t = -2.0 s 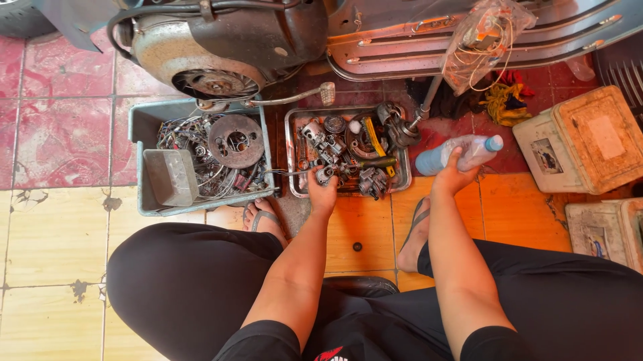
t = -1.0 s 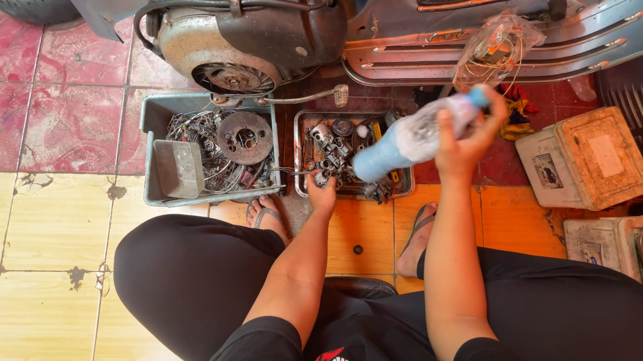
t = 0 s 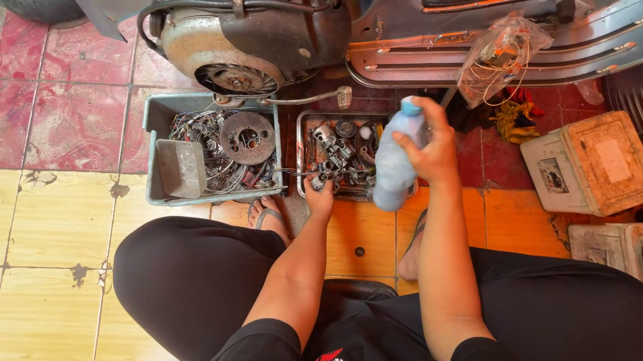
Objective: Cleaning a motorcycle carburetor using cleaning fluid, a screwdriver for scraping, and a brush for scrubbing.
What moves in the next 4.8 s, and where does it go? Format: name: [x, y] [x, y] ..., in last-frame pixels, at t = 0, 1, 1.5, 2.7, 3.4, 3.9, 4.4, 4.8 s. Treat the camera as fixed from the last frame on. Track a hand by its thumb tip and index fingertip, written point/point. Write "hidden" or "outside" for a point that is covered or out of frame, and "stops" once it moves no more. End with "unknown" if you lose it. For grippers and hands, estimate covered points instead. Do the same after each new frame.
plastic bottle with blue cap and soapy fluid: [400, 155] [384, 167] [369, 214] [370, 216] stops
left hand: [331, 183]/[317, 178] [332, 183]/[319, 176] [337, 172]/[321, 162] [342, 178]/[325, 168] [339, 181]/[324, 170] [327, 177]/[317, 171] stops
right hand: [392, 134]/[415, 99] [383, 140]/[392, 128] [346, 185]/[349, 178] [350, 194]/[357, 190] [347, 197]/[355, 195] [346, 199]/[356, 198] [346, 198]/[354, 196] [346, 198]/[353, 188]

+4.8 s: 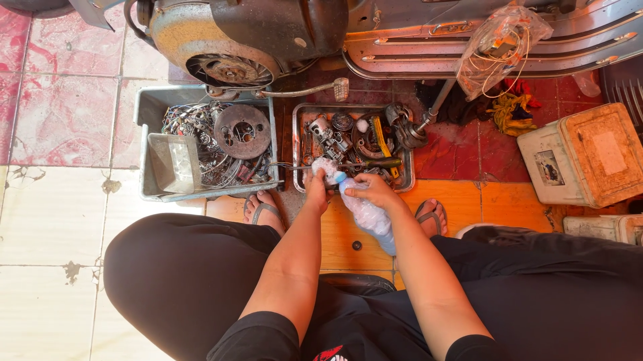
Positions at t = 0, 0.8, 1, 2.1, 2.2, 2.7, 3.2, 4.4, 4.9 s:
left hand: [324, 172]/[317, 168] [317, 167]/[328, 170] [321, 166]/[329, 170] [312, 166]/[324, 171] [312, 165]/[324, 170] [314, 164]/[327, 167] [315, 172]/[315, 173] [327, 174]/[316, 163] [311, 168]/[307, 170]
right hand: [345, 192]/[352, 182] [354, 202]/[359, 183] [346, 193]/[350, 189] [338, 194]/[353, 196] [337, 195]/[354, 196] [332, 201]/[346, 197] [337, 195]/[348, 195] [336, 196]/[346, 195] [344, 189]/[351, 183]

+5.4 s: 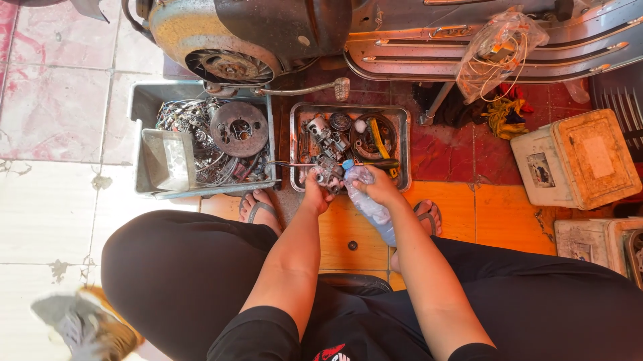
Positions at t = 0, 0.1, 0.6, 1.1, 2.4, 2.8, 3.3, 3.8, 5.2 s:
plastic bottle with blue cap and soapy fluid: [371, 204] [371, 203] [364, 207] [360, 211] [369, 188] [392, 144] [395, 159] [368, 210] [382, 200]
silver metal carburetor: [329, 174] [329, 174] [320, 175] [319, 174] [316, 170] [316, 172] [314, 173] [322, 167] [324, 167]
left hand: [318, 170]/[331, 173] [318, 169]/[333, 172] [307, 169]/[323, 174] [308, 166]/[318, 175] [307, 165]/[317, 171] [305, 167]/[317, 173] [303, 166]/[313, 173] [309, 158]/[320, 166] [313, 160]/[323, 168]
right hand: [357, 183]/[362, 172] [358, 182]/[363, 170] [346, 186]/[358, 187] [333, 191]/[343, 191] [362, 163]/[366, 157] [459, 124]/[442, 116] [438, 127]/[427, 128] [348, 185]/[354, 179] [365, 179]/[373, 173]

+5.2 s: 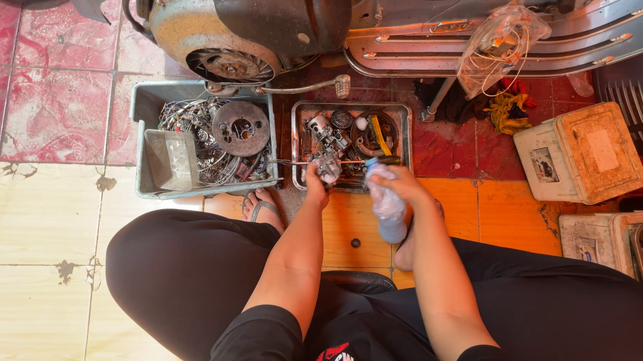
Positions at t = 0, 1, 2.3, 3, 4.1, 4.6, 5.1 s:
plastic bottle with blue cap and soapy fluid: [386, 201] [465, 172] stops
silver metal carburetor: [328, 168] [325, 180] [327, 165] [329, 156] [335, 164] [347, 120] [366, 99]
yellow-handled wire brush: [382, 140] [382, 140] [379, 121] [377, 170] [361, 176] [437, 106] outside
left hand: [317, 161]/[326, 170] [320, 176]/[324, 182] [319, 153]/[326, 159] [319, 146]/[307, 152] [323, 151]/[333, 153] [332, 105]/[349, 111] [349, 82]/[369, 82]
right hand: [369, 179]/[376, 174] [483, 161]/[494, 175] [384, 137]/[387, 132] [364, 160]/[372, 166] [355, 161]/[367, 176] [406, 119]/[432, 127] [438, 80]/[435, 73]

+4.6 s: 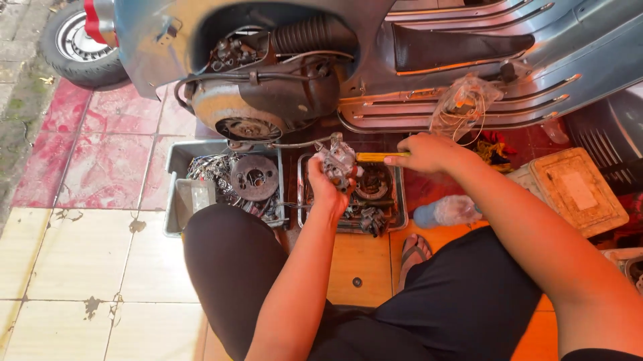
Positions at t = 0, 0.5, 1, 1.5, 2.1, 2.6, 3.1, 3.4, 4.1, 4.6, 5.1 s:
silver metal carburetor: [338, 162] [352, 145] [359, 154] [363, 155] [358, 151] [356, 148] [349, 143] [349, 138] [342, 142] [338, 143] [342, 139]
yellow-handled wire brush: [387, 157] [403, 119] [402, 123] [404, 123] [398, 120] [394, 119] [394, 120] [390, 124] [393, 121] [396, 116] [399, 114]
left hand: [323, 152]/[339, 155] [336, 132]/[354, 131] [351, 135]/[366, 140] [353, 133]/[372, 139] [341, 131]/[365, 138] [339, 130]/[363, 130] [330, 127]/[357, 127] [326, 128]/[355, 126] [321, 137]/[348, 123] [318, 140]/[346, 126] [326, 131]/[358, 121]
right hand: [385, 160]/[409, 165] [407, 129]/[405, 123] [397, 126]/[409, 125] [395, 129]/[412, 126] [391, 122]/[404, 123] [387, 121]/[403, 125] [382, 130]/[399, 123] [378, 140]/[392, 124] [378, 130]/[400, 121] [386, 121]/[408, 118] [386, 124]/[404, 119]

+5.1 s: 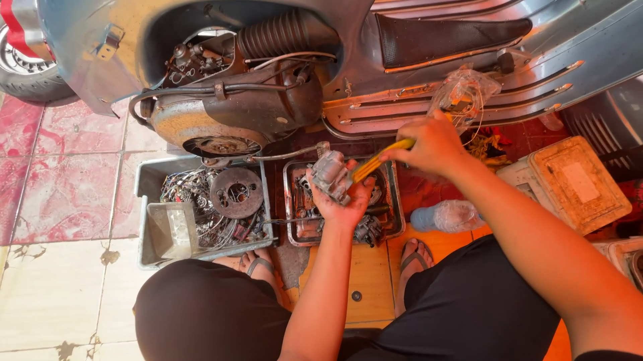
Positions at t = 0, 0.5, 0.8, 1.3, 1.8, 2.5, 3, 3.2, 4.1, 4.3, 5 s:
silver metal carburetor: [332, 176] [332, 179] [331, 178] [329, 175] [328, 175] [327, 175] [345, 179] [351, 182] [343, 174] stops
yellow-handled wire brush: [389, 152] [390, 153] [387, 157] [383, 157] [380, 157] [377, 156] [381, 157] [393, 140] [396, 149] [392, 153] [372, 163]
left hand: [314, 169]/[347, 157] [309, 170]/[349, 157] [309, 173]/[337, 160] [303, 175]/[341, 159] [305, 174]/[333, 160] [304, 170]/[328, 161] [313, 159]/[350, 155] [321, 164]/[355, 163] [324, 165]/[335, 164] stops
right hand: [376, 164]/[395, 156] [381, 157]/[405, 149] [375, 162]/[398, 155] [370, 165]/[394, 154] [370, 166]/[391, 149] [368, 167]/[387, 149] [371, 162]/[392, 160] [380, 147]/[405, 145] [387, 153]/[412, 152] [378, 156]/[404, 159] [363, 165]/[393, 170]

